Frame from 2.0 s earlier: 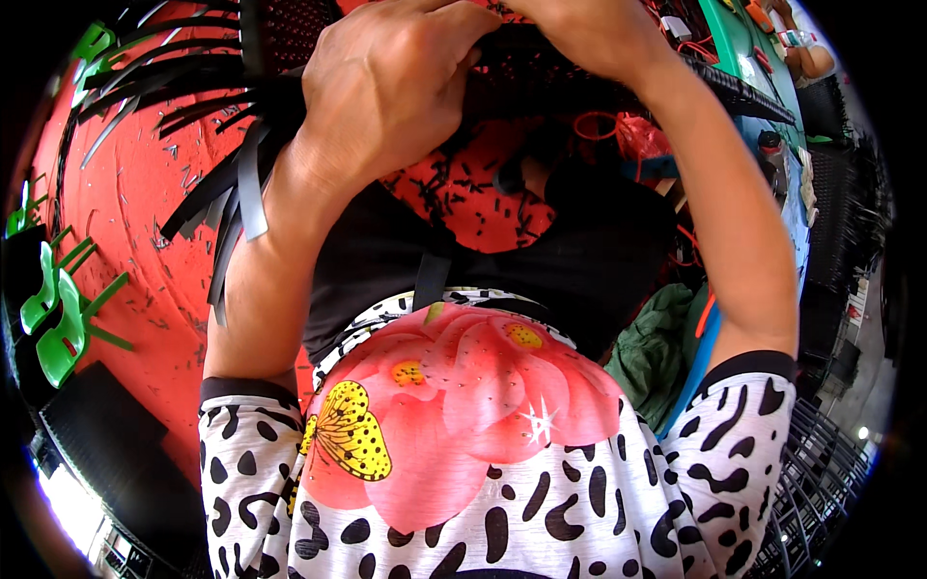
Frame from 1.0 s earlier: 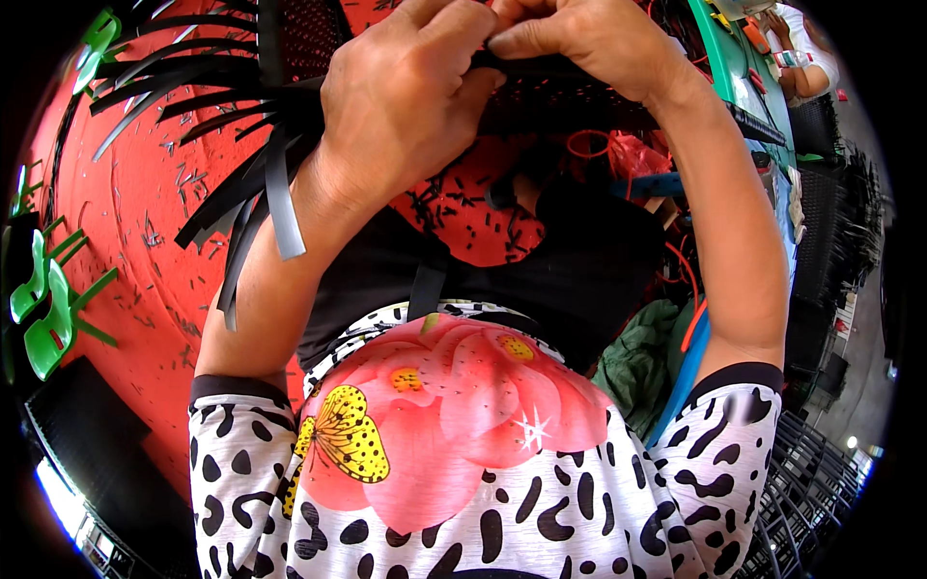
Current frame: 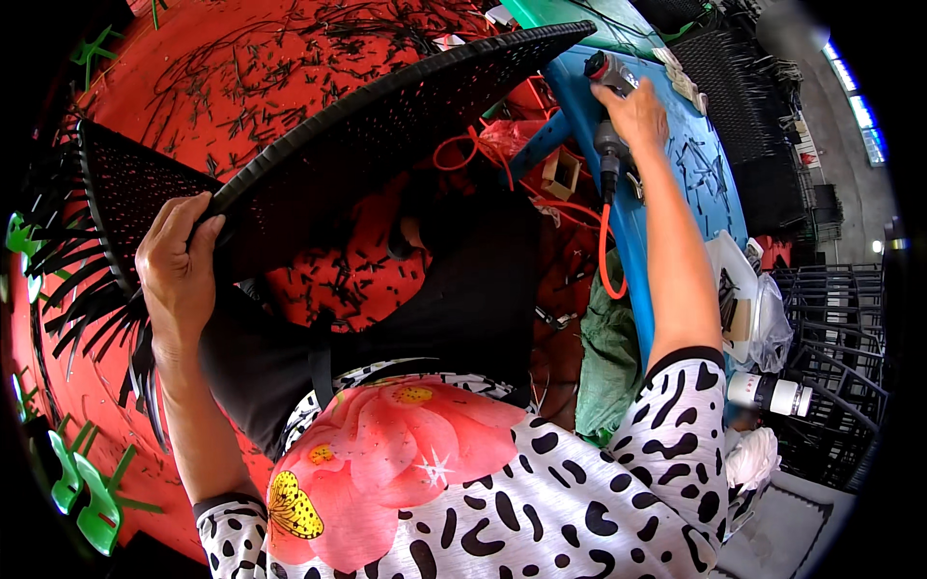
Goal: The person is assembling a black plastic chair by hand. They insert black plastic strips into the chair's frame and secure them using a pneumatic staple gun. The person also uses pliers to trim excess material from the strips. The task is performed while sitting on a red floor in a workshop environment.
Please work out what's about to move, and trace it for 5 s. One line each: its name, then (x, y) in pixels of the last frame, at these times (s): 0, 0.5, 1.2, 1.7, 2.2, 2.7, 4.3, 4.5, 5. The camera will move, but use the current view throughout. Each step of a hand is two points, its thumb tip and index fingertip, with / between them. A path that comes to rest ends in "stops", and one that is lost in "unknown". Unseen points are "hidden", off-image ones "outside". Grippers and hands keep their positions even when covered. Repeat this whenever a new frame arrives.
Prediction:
black woven plastic chair frame: (311, 174) (258, 208) (258, 215) (259, 219) (265, 214) (298, 180) (237, 222) (231, 223) (227, 228)
gray pneumatic staple gun: (610, 113) (641, 111) (338, 193) (285, 239) (333, 216) (637, 140) (446, 104) stops
yellow-handled pliers: hidden (668, 239) (668, 239) (668, 239) (668, 239) (668, 239) (180, 235) (185, 228) (659, 225)
left hand: (212, 217)/(206, 196) (219, 216)/(213, 190) (238, 204)/(233, 184) (242, 205)/(237, 187) (245, 203)/(235, 177) (213, 215)/(199, 186) (222, 221)/(215, 183) (216, 222)/(207, 180) (141, 178)/(152, 142)
right hand: (594, 85)/(635, 85) (632, 115)/(636, 117) (392, 330)/(405, 288) (332, 334)/(336, 281) (385, 270)/(401, 242) (621, 141)/(642, 126) (349, 162)/(287, 122) (352, 155)/(301, 118) (666, 199)/(697, 192)

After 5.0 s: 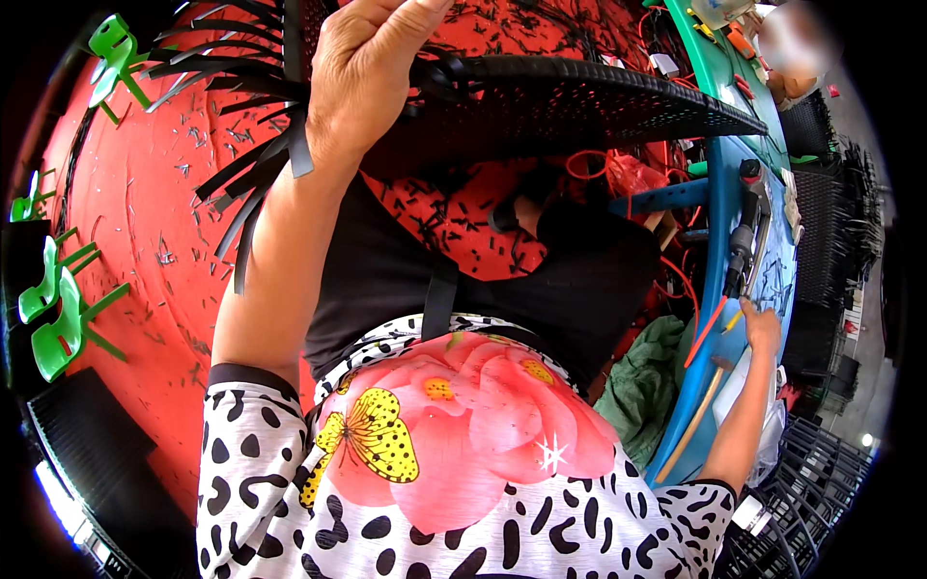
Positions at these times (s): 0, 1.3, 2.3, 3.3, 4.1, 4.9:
black woven plastic chair frame: (478, 113) (481, 121) (502, 108) (496, 100) (494, 104) (495, 112)
left hand: outside (477, 92)/(466, 76) (473, 106)/(485, 74) (459, 103)/(489, 65) (465, 94)/(493, 64) (453, 104)/(486, 79)
right hand: (746, 298)/(768, 305) (508, 91)/(506, 114) (450, 46)/(475, 60) (492, 51)/(475, 49) (478, 69)/(458, 66) (487, 88)/(461, 90)

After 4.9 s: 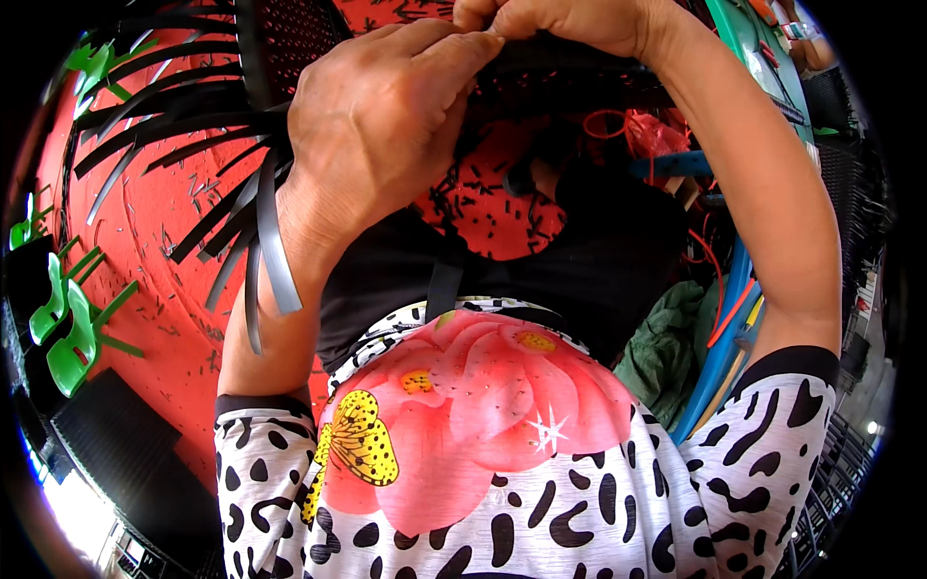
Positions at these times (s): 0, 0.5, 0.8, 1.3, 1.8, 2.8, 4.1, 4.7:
black woven plastic chair frame: (500, 78) (481, 82) (480, 87) (493, 88) (506, 86) (523, 88) (505, 99) (509, 97)
gray pneumatic staple gun: (786, 213) (786, 213) (786, 213) (786, 213) (786, 213) (796, 213) (681, 174) (802, 236)
left hand: (447, 72)/(486, 39) (441, 66)/(462, 23) (448, 73)/(451, 17) (470, 71)/(460, 41) (468, 61)/(460, 29) (432, 65)/(431, 39) (477, 57)/(470, 30) (474, 54)/(464, 14)
right hand: (488, 49)/(457, 53) (497, 76)/(491, 66) (493, 67)/(493, 54) (491, 44)/(484, 39) (602, 14)/(595, 1) (783, 199)/(787, 208) (697, 289)/(686, 246) (795, 267)/(783, 232)

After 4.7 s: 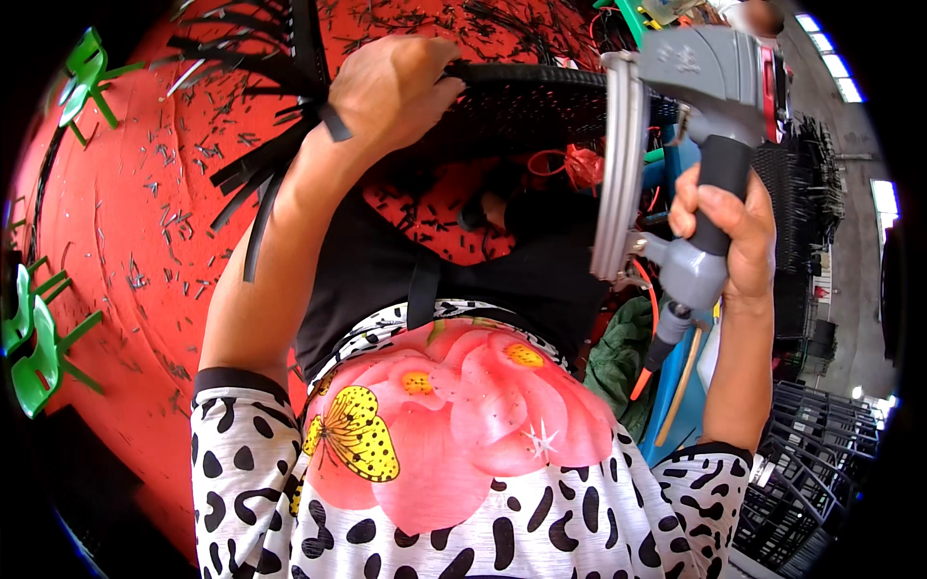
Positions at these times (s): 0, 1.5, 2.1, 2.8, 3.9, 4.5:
black woven plastic chair frame: (478, 113) (468, 96) (463, 101) (458, 103) (429, 130) (427, 132)
gray pneumatic staple gun: (702, 166) (710, 188) stops
yellow-handled pliers: hidden (729, 178) (521, 75) (718, 290) hidden hidden
left hand: (451, 84)/(445, 54) (420, 87)/(436, 48) (434, 90)/(456, 55) (435, 41)/(432, 10) (476, 60)/(459, 29) (498, 126)/(473, 98)
right hand: (703, 188)/(693, 177) (714, 185)/(725, 167) (545, 103)/(529, 44) (717, 249)/(738, 252) (459, 88)/(456, 58) (444, 94)/(442, 59)

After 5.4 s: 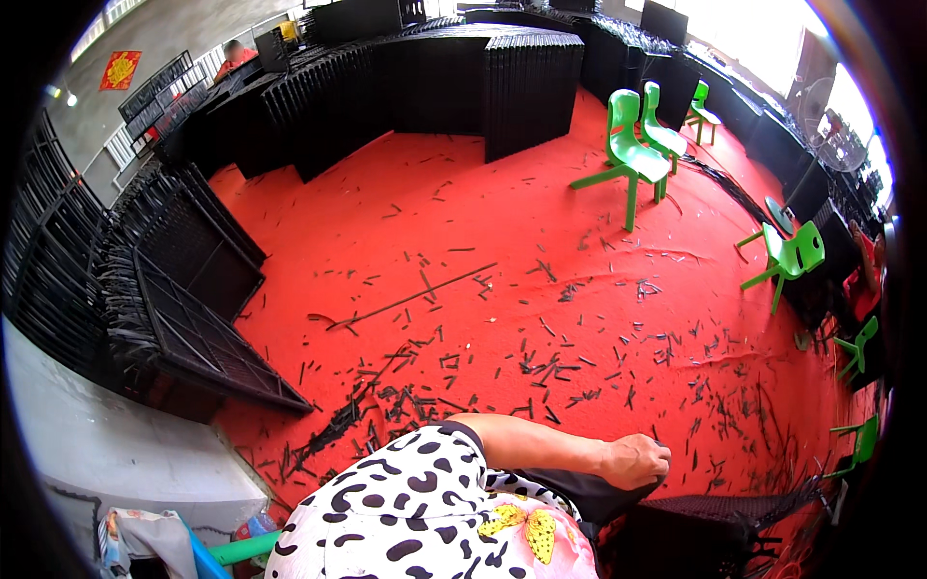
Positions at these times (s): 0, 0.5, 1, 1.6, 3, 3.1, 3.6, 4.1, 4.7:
black woven plastic chair frame: (692, 536) (693, 536) (690, 540) (688, 555) (704, 574) (702, 576) outside (697, 578) outside
left hand: (651, 482)/(650, 475) (631, 434)/(630, 430) (624, 429)/(624, 426) (569, 421)/(567, 418) (611, 430)/(614, 425) (627, 474)/(632, 469) outside outside (719, 577)/(729, 576)
right hand: (729, 577)/outside (729, 577)/outside (727, 578)/(748, 578) (724, 578)/outside (720, 565)/(739, 565) (722, 564)/(742, 562) (732, 567)/(732, 572) (727, 568)/(731, 569) (721, 578)/outside

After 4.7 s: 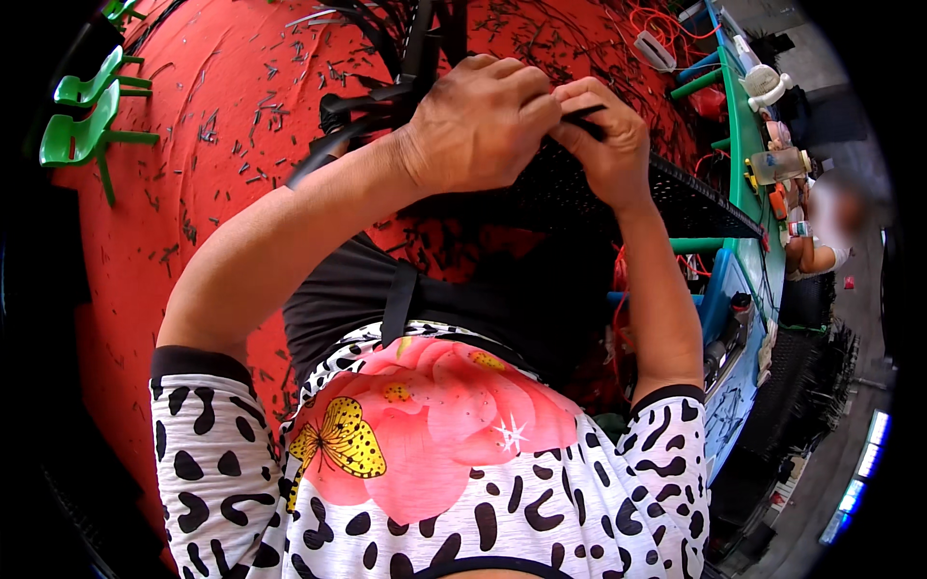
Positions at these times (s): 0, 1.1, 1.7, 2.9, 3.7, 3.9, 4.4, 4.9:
left hand: (536, 134)/(545, 117) (529, 149)/(519, 135) (521, 153)/(522, 131) (510, 136)/(536, 117) (520, 135)/(536, 118) (508, 132)/(525, 116) (514, 143)/(524, 117) (526, 150)/(523, 108)
right hand: (546, 128)/(555, 121) (599, 105)/(598, 153) (517, 74)/(534, 88) (541, 110)/(526, 104) (513, 175)/(537, 143) (520, 157)/(535, 144) (547, 138)/(557, 136) (529, 123)/(533, 123)

